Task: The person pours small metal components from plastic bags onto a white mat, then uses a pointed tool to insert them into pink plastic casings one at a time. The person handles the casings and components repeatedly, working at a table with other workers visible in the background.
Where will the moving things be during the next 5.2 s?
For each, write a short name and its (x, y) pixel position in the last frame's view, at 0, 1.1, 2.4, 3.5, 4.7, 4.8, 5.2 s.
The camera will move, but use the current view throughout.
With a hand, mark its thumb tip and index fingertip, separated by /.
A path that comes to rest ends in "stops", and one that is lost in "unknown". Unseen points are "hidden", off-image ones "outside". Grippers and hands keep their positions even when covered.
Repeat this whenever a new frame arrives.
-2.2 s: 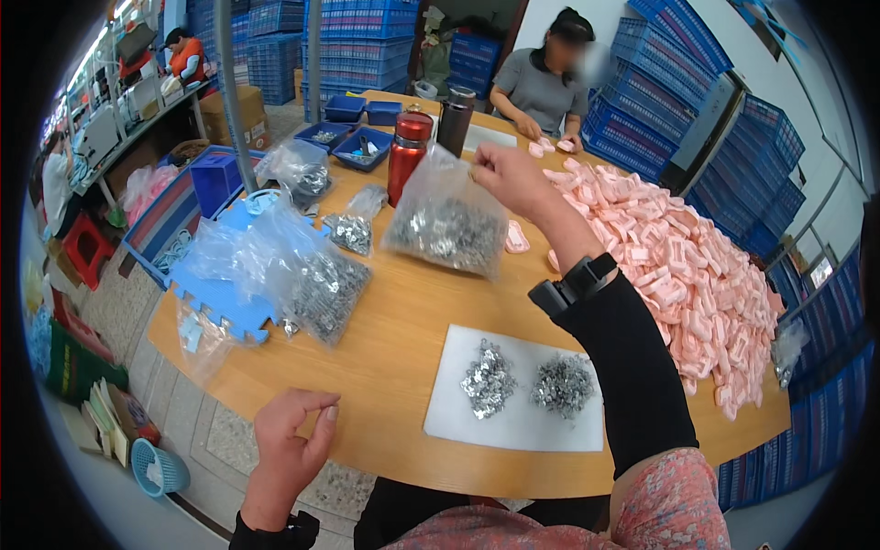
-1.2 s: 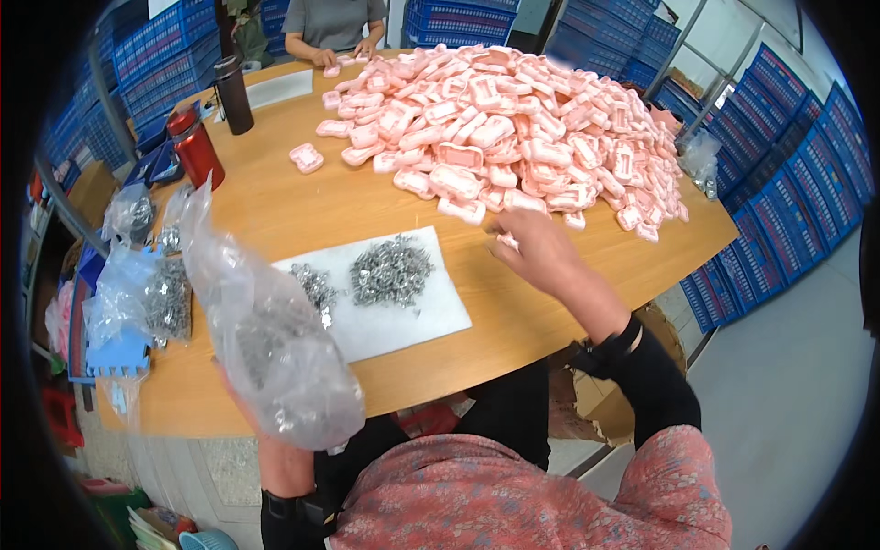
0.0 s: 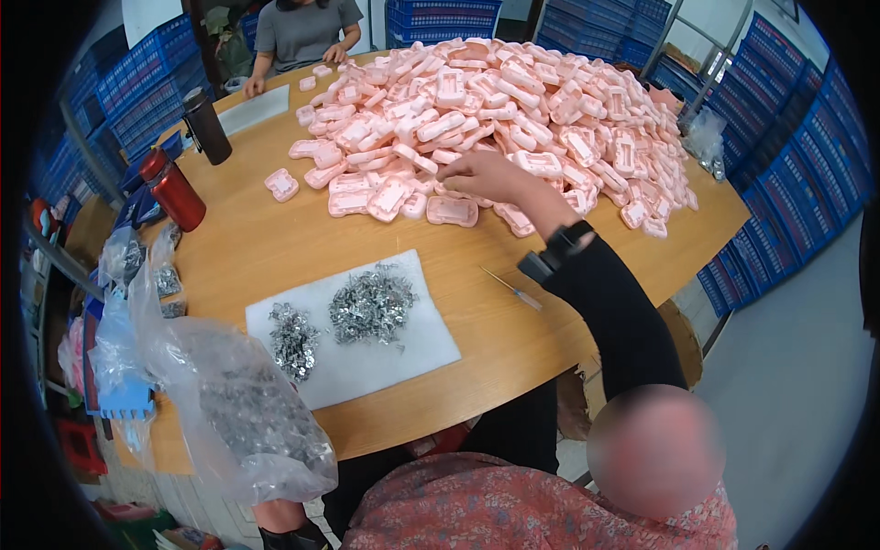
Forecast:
clear labeled bag of metal parts: hidden (324, 369) (317, 358) (330, 377) (424, 396) stops
right hand: (448, 188)/(442, 182) (423, 323)/(425, 320) (436, 324)/(434, 326) (412, 319)/(398, 311) (498, 383)/(457, 357) (485, 403)/(444, 366) (469, 417)/(439, 390)

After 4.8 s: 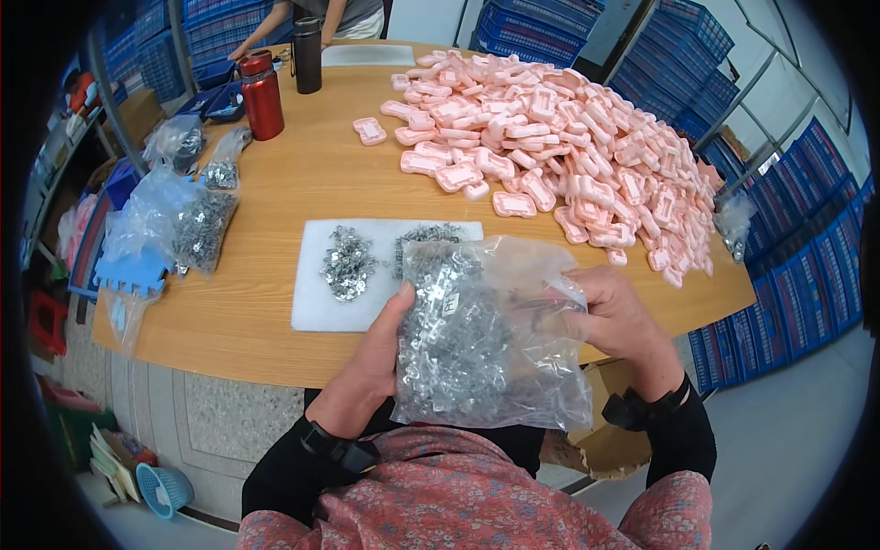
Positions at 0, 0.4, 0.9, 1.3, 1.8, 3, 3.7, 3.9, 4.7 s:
clear labeled bag of metal parts: (478, 334) (482, 335) (447, 312) (459, 312) (495, 310) (485, 216) (466, 208) (455, 218) (461, 239)
handful of small metal parts: hidden hidden hidden hidden hidden hidden (524, 183) (522, 190) (531, 246)
left hand: (412, 284)/(453, 286) (433, 287)/(471, 292) (372, 263)/(424, 264) (391, 270)/(443, 268) (434, 255)/(485, 263) (461, 167)/(471, 173) (433, 168)/(443, 172) (424, 172)/(433, 178) (442, 192)/(442, 190)
right hand: (544, 335)/(518, 297) (533, 341)/(504, 319) (484, 347)/(463, 242) (479, 348)/(455, 242) (505, 348)/(475, 245) (488, 229)/(468, 170) (490, 215)/(481, 173) (492, 220)/(484, 185) (503, 258)/(500, 229)

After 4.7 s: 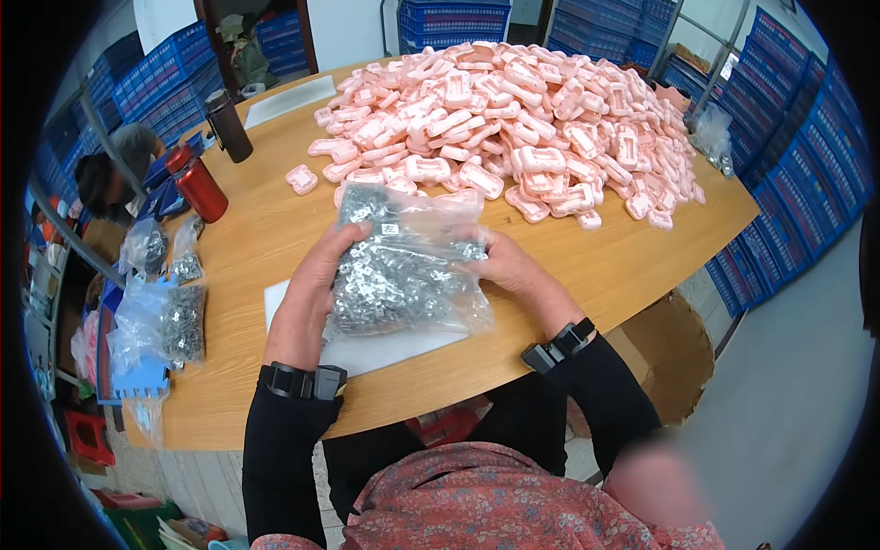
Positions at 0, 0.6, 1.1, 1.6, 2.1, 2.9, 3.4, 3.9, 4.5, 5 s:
clear labeled bag of metal parts: (403, 264) (371, 252) (350, 250) (349, 248) (345, 249) (360, 251) (360, 251) (354, 251) (386, 250) (399, 248)
handful of small metal parts: (469, 250) (466, 266) (478, 270) stops
handful of small metal parts: hidden hidden hidden hidden hidden hidden hidden hidden (411, 236) (432, 246)
left hand: (364, 227)/(371, 220) (321, 217)/(336, 215) (289, 218)/(310, 210) (287, 221)/(307, 208) (280, 223)/(303, 215) (304, 225)/(326, 219) (307, 226)/(332, 220) (304, 223)/(335, 208) (344, 209)/(367, 203) (368, 207)/(385, 205)
right hand: (455, 267)/(445, 237) (468, 281)/(458, 251) (471, 229)/(485, 237) (508, 210)/(510, 205) (514, 210)/(506, 204) (417, 236)/(418, 228) (404, 204)/(373, 200) (389, 247)/(370, 216) (415, 277)/(392, 225) (435, 276)/(414, 238)

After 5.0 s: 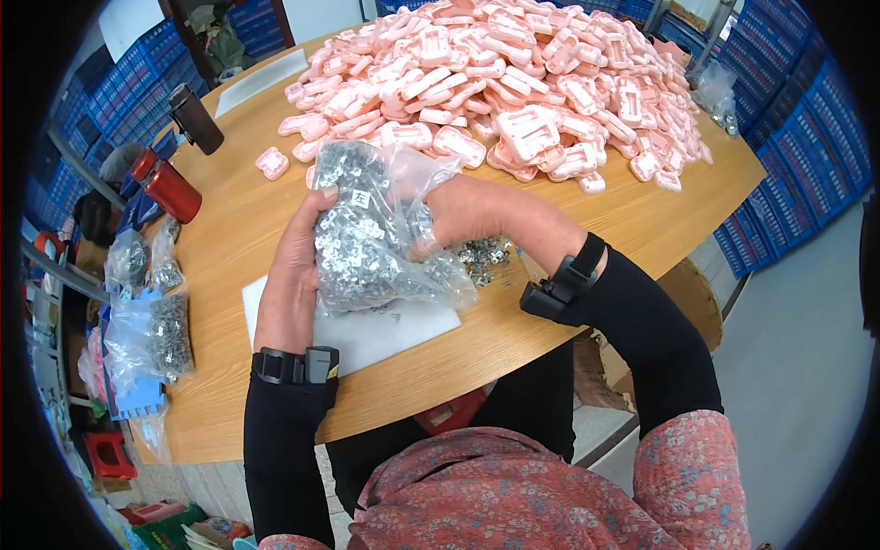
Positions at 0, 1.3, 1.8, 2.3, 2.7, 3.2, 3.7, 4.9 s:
clear labeled bag of metal parts: (378, 231) (342, 241) (331, 211) (254, 208) (297, 165) (233, 247) (158, 262) (174, 265)
handful of small metal parts: (417, 224) (467, 230) stops
left hand: (336, 189)/(359, 183) (269, 220)/(302, 199) (241, 224)/(293, 190) (180, 257)/(229, 194) (195, 259)/(225, 220) (152, 269)/(170, 250) (125, 289)/(136, 271) (295, 222)/(295, 223)
right hand: (421, 260)/(396, 217) (455, 200)/(453, 206) (371, 97)/(387, 126) (291, 170)/(291, 121) (331, 108)/(308, 117) (226, 192)/(232, 186) (247, 207)/(248, 194) (568, 259)/(565, 257)

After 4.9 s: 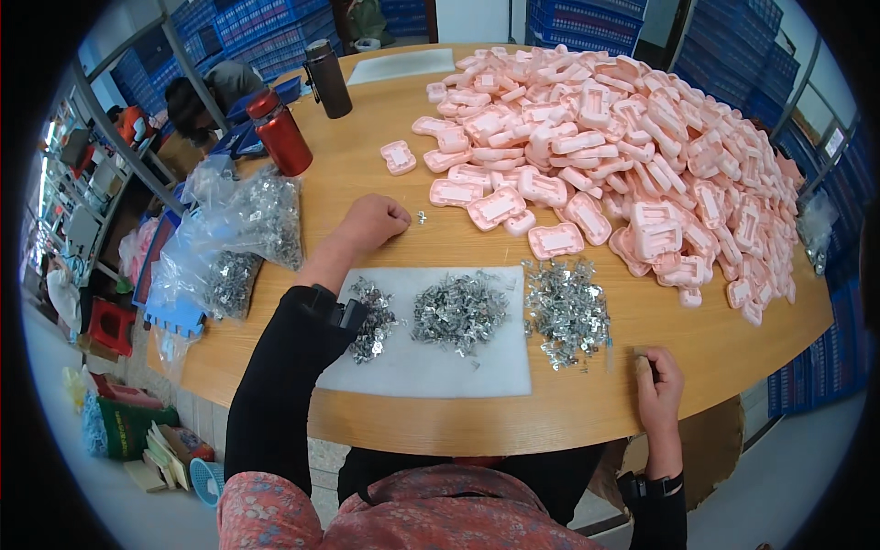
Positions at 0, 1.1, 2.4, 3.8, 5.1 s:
pink plastic casing: (555, 241) (555, 241) (531, 411) (506, 417) (491, 407)
left hand: (401, 224)/(400, 225) (536, 261)/(534, 257) (526, 403)/(543, 378) (526, 429)/(531, 387) (509, 415)/(514, 386)
right hand: (644, 362)/(642, 360) (638, 364)/(640, 356) (561, 392)/(550, 382) (553, 439)/(559, 430) (669, 426)/(684, 421)

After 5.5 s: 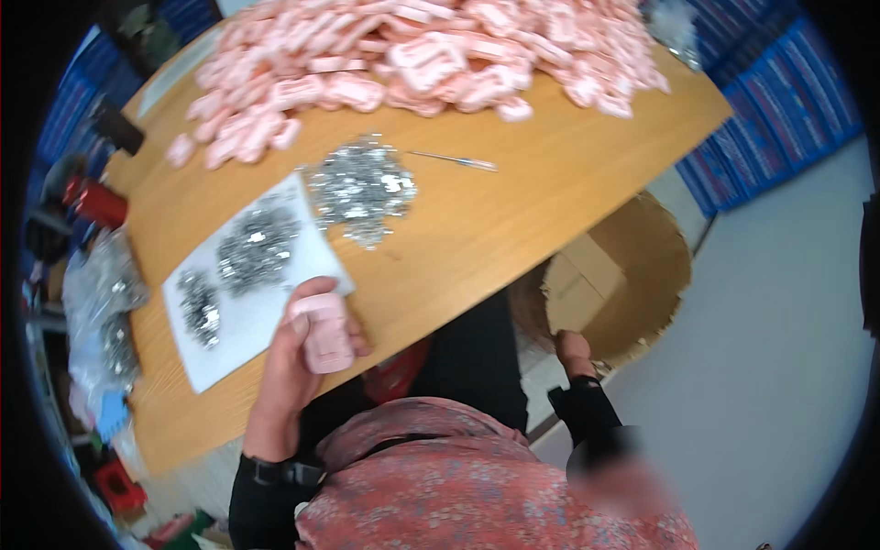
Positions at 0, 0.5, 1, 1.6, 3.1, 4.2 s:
pink plastic casing: (325, 333) (328, 328) (324, 327) (321, 329) (339, 338) (352, 341)
open brown cardboard box: (612, 286) (609, 287) (585, 316) (540, 322) stops
small metal spring contact: hidden (390, 256) (390, 256) (386, 257) (328, 301) (319, 315)
left hand: (300, 311)/(331, 283) (297, 294)/(339, 276) (289, 295)/(334, 275) (324, 315)/(340, 279) (305, 296)/(353, 284) (322, 293)/(370, 296)
right hand: (552, 338)/(556, 337) (556, 333)/(555, 333) (560, 309)/(563, 303) (406, 269)/(408, 257) (364, 323)/(355, 304) (367, 324)/(340, 306)

